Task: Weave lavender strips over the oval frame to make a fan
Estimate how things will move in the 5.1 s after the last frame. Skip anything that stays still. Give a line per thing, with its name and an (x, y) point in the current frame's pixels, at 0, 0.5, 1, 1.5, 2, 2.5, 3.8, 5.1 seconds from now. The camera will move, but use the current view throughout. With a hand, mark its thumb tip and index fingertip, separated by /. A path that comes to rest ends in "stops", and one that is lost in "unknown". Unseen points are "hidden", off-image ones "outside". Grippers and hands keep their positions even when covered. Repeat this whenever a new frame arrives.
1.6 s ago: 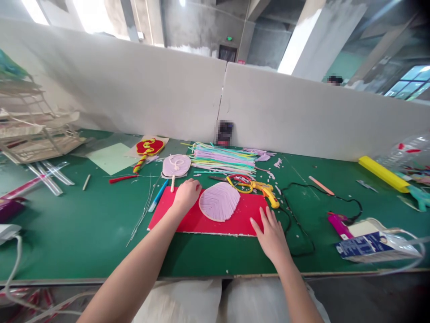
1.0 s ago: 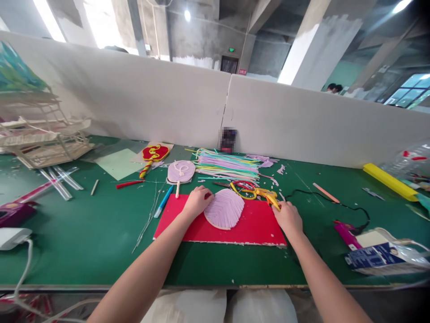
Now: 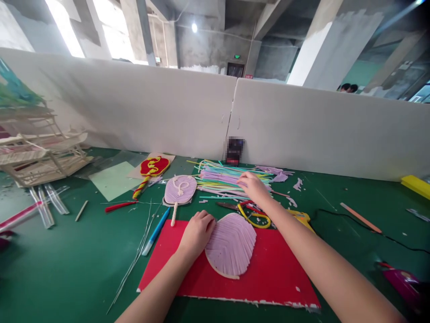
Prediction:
cream pipe cleaner strip: hidden hidden hidden hidden (245, 157) (275, 145) (290, 275) (289, 258)
left hand: (214, 220)/(216, 225) (214, 220)/(216, 225) (214, 221)/(216, 225) (214, 220)/(216, 225) (214, 220)/(216, 225) (214, 220)/(216, 225) (225, 230)/(225, 231) (234, 274)/(243, 275)
right hand: (240, 184)/(236, 184) (237, 191)/(235, 187) (240, 190)/(239, 193) (242, 184)/(240, 185) (251, 167)/(250, 170) (260, 154)/(259, 155) (274, 275)/(270, 263) (268, 267)/(265, 270)

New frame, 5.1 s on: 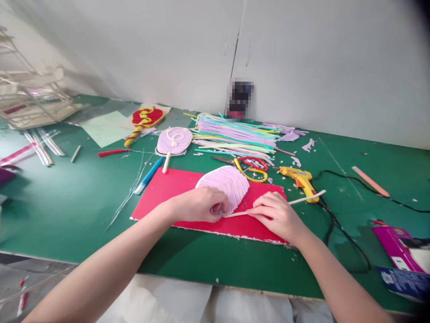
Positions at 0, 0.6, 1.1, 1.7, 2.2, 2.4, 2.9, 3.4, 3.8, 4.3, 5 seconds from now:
right hand: (252, 212)/(249, 215) (245, 216)/(241, 218) (242, 215)/(236, 216) (243, 214)/(234, 213) (241, 214)/(234, 213) stops

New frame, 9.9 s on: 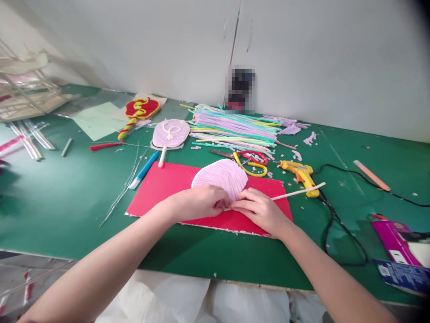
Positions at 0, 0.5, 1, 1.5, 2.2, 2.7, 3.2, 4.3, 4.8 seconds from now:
lavender oval woven fan piece: (220, 182) (222, 183) (222, 182) (222, 182) (222, 182) (222, 183) (219, 185) (208, 190) (201, 192)
cream pipe cleaner strip: (275, 197) (277, 198) (276, 197) (276, 197) (276, 197) (276, 195) (276, 194) (261, 205) (252, 212)
left hand: (218, 209)/(226, 211) (221, 199)/(226, 204) (221, 200)/(225, 203) (221, 201)/(226, 204) (225, 199)/(228, 204) (230, 195)/(228, 199) (193, 181)/(188, 189) (192, 192)/(184, 185) (179, 189)/(175, 178)
right hand: (238, 207)/(229, 208) (237, 207)/(231, 207) (237, 206)/(231, 207) (237, 207)/(233, 208) (236, 207)/(234, 208) (239, 204)/(238, 204) (249, 190)/(244, 190) (253, 195)/(249, 195) (248, 198)/(243, 195)

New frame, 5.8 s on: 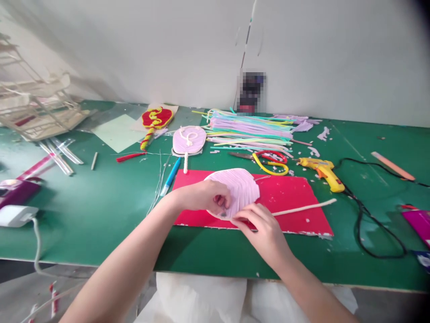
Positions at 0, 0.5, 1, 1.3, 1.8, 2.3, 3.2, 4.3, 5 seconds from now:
yellow hot glue gun: (323, 169) (323, 169) (323, 169) (323, 169) (323, 169) (323, 169) (351, 155) (288, 205) (300, 188)
left hand: (221, 213)/(227, 211) (221, 215)/(225, 212) (222, 210)/(228, 212) (225, 212)/(228, 210) (227, 208)/(234, 211) (228, 208)/(234, 210) (228, 204)/(233, 205) (227, 205)/(243, 195) (207, 212)/(240, 205)
right hand: (237, 220)/(235, 222) (236, 220)/(235, 222) (237, 221)/(237, 223) (239, 220)/(239, 222) (238, 219)/(240, 221) (315, 178)/(314, 178) (349, 166)/(359, 164) (280, 220)/(294, 211) (293, 207)/(301, 198)

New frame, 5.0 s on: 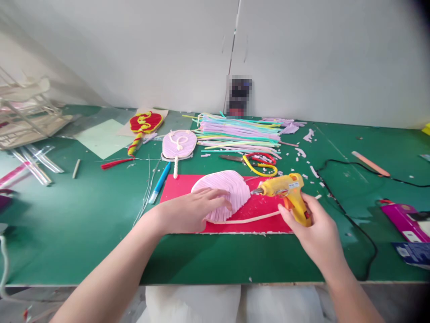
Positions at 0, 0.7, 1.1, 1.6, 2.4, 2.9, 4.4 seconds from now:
yellow hot glue gun: (288, 188) (298, 155) (286, 160) (275, 161) (274, 159) (274, 159) (279, 157)
lavender oval woven fan piece: (222, 193) (231, 184) (228, 170) stops
cream pipe cleaner strip: (269, 215) (276, 202) (266, 179) (260, 178) (259, 174) stops
left hand: (197, 218)/(231, 209) (220, 194)/(238, 192) (216, 182)/(227, 174) (216, 182)/(224, 175) (215, 183)/(223, 176) (216, 183)/(224, 175) (213, 181)/(219, 175)
right hand: (281, 208)/(289, 198) (288, 179)/(299, 167) (281, 184)/(289, 175) (274, 185)/(283, 173) (274, 185)/(281, 169) (275, 184)/(281, 169) (280, 183)/(286, 167)

